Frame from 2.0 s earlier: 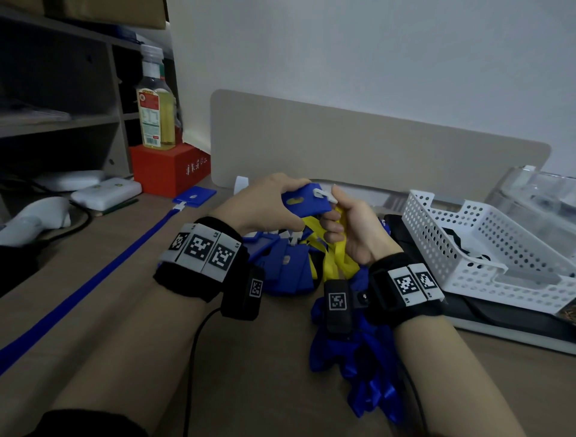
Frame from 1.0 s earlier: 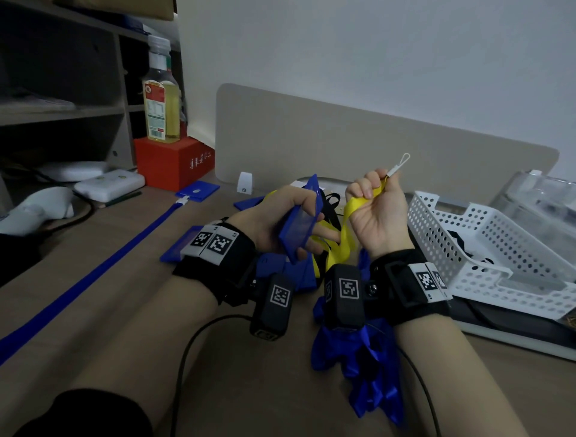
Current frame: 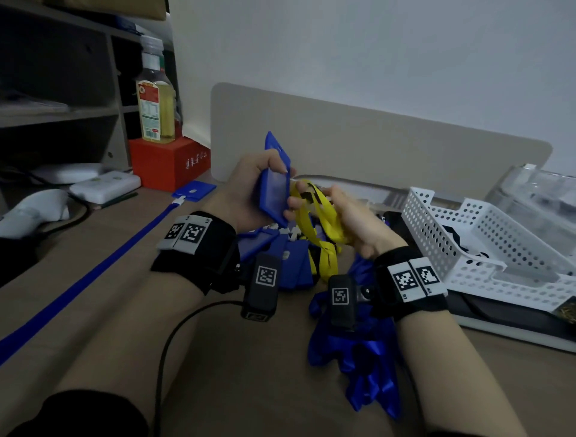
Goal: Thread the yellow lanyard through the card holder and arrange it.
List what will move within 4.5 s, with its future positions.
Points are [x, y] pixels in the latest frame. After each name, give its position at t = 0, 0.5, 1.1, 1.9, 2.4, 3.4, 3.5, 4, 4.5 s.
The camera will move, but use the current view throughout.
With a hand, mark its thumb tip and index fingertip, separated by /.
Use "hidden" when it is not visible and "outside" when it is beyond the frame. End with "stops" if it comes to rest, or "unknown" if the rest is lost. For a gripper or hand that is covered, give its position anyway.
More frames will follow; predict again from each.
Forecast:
blue card holder: [275, 182] [261, 164] [307, 183] [352, 196] [339, 195] [341, 195] [341, 194] [321, 217] [295, 221]
yellow lanyard: [322, 214] [315, 196] [369, 165] [454, 239] [473, 244] stops
blue lanyard: hidden hidden hidden hidden hidden [395, 218] [401, 212] [376, 246] [353, 247]
left hand: [290, 176]/[293, 174] [274, 151]/[270, 154] [326, 172]/[316, 182] [381, 179]/[361, 190] [360, 199]/[345, 199] [360, 205]/[345, 203] [361, 206]/[347, 202] [324, 164]/[341, 204] [313, 187]/[316, 209]
right hand: [327, 184]/[307, 197] [307, 204]/[312, 221] [382, 157]/[381, 160] [413, 191]/[415, 192] [367, 220]/[370, 218] [396, 190]/[391, 190] [398, 182]/[391, 178] [364, 183]/[362, 199] [335, 192]/[332, 199]

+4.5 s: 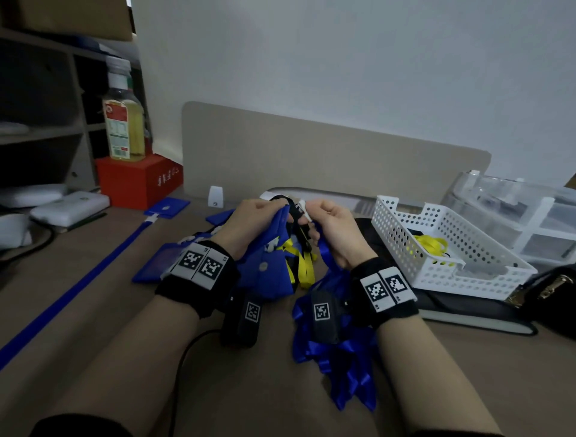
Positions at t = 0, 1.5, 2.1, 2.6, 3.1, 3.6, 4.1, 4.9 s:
blue card holder: [271, 232] [278, 247] [278, 247] [281, 251] [284, 244] [276, 224] [274, 229] [259, 231]
blue lanyard: [326, 254] [316, 269] [314, 264] [315, 265] [315, 267] [308, 263] [305, 261] [299, 262]
left hand: [286, 199]/[290, 220] [305, 212]/[285, 236] [289, 220]/[285, 232] [293, 220]/[286, 236] [306, 208]/[298, 233] [268, 193]/[267, 201] [271, 197]/[258, 194] [284, 206]/[286, 231]
right hand: [307, 203]/[304, 210] [298, 213]/[302, 213] [306, 209]/[303, 208] [307, 215]/[306, 217] [309, 215]/[313, 218] [308, 213]/[312, 213] [292, 222]/[301, 216] [294, 213]/[292, 215]

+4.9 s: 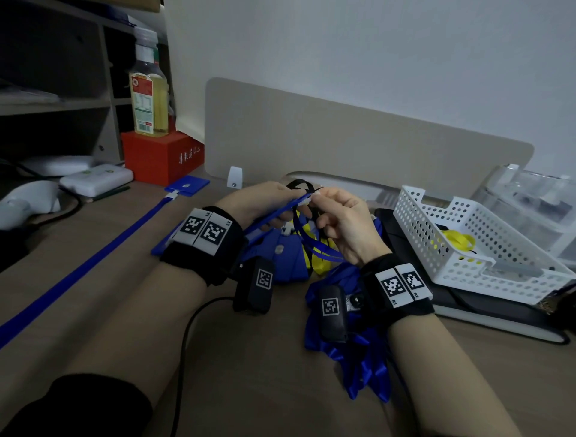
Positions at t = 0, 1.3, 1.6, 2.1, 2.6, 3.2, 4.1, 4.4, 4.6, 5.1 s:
blue card holder: [277, 213] [290, 215] [292, 218] [287, 208] [285, 207] [284, 211] [280, 209] [280, 210] [277, 208] [279, 214]
blue lanyard: [317, 247] [321, 244] [320, 245] [319, 247] [320, 248] [318, 250] [317, 254] [313, 253] [317, 254] [318, 260]
left hand: [304, 188]/[305, 215] [312, 189]/[303, 213] [313, 191]/[303, 215] [280, 178]/[277, 195] [274, 176]/[270, 183] [277, 175]/[273, 180] [276, 178]/[273, 175] [273, 178]/[267, 172] [270, 176]/[263, 169] [286, 172]/[285, 162]
right hand: [314, 196]/[313, 198] [319, 200]/[320, 199] [320, 201]/[319, 201] [312, 198]/[314, 198] [307, 203]/[307, 201] [308, 205]/[309, 202] [298, 201]/[300, 200] [299, 204]/[303, 206] [301, 205]/[296, 205] [296, 207]/[297, 191]

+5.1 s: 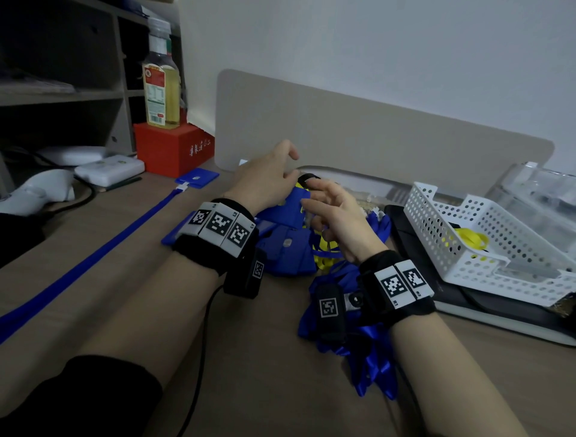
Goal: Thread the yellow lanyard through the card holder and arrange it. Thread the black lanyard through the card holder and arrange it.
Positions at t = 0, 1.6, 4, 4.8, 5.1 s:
blue card holder: [288, 207] [368, 144] [194, 173] [181, 166] [181, 166]
blue lanyard: [326, 254] [331, 210] [113, 243] [102, 220] [112, 212]
left hand: [297, 165]/[295, 155] [330, 181]/[341, 187] [137, 191]/[142, 211] [122, 199]/[124, 211] [91, 215]/[94, 229]
right hand: [305, 200]/[306, 184] [366, 155]/[368, 158] [199, 168]/[203, 175] [146, 198]/[151, 190] [156, 198]/[174, 193]

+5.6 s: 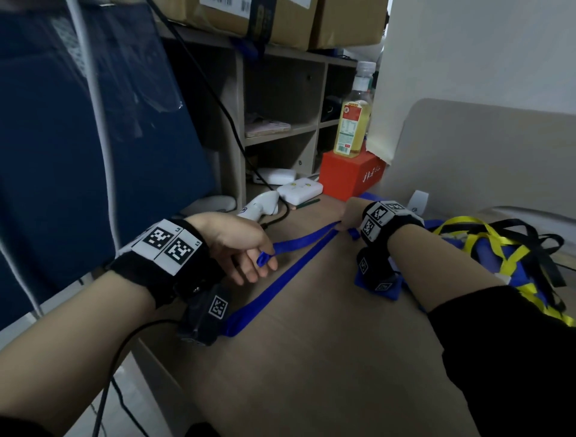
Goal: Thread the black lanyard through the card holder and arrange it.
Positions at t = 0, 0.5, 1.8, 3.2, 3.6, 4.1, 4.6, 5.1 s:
blue lanyard: [292, 244] [296, 249] [295, 228] hidden [296, 272] stops
blue card holder: [378, 285] [378, 285] [378, 285] [378, 285] [378, 285] [378, 285] [384, 266] [433, 234]
left hand: [268, 253]/[272, 269] [304, 248]/[307, 259] [282, 206]/[276, 203] unknown
right hand: [337, 225]/[349, 222] [300, 251]/[299, 250] [293, 241]/[304, 247] unknown

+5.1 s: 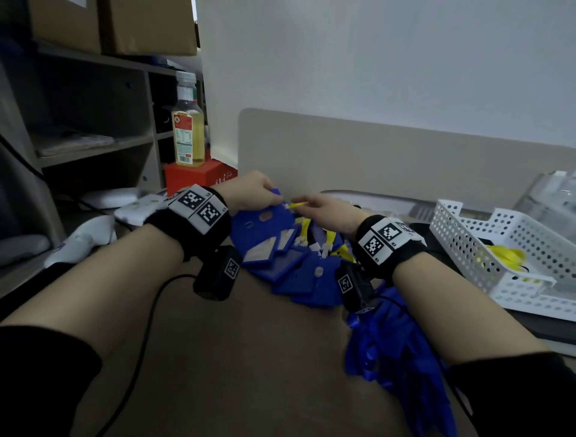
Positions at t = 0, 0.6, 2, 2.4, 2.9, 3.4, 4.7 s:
blue card holder: [261, 225] [309, 236] [309, 231] [305, 241] [314, 240] [313, 247] [295, 223]
black lanyard: hidden [340, 207] [339, 250] [335, 212] [349, 236] [355, 221] [334, 200]
left hand: [279, 201]/[273, 213] [327, 198]/[325, 213] [320, 184]/[308, 206] [320, 194]/[301, 209] [335, 196]/[313, 214] [345, 193]/[340, 234] [314, 179]/[314, 191]
right hand: [296, 207]/[290, 203] [327, 200]/[328, 216] [333, 209]/[343, 221] [329, 221]/[330, 233] [339, 210]/[336, 213] [390, 180]/[380, 184] [347, 208]/[345, 218]

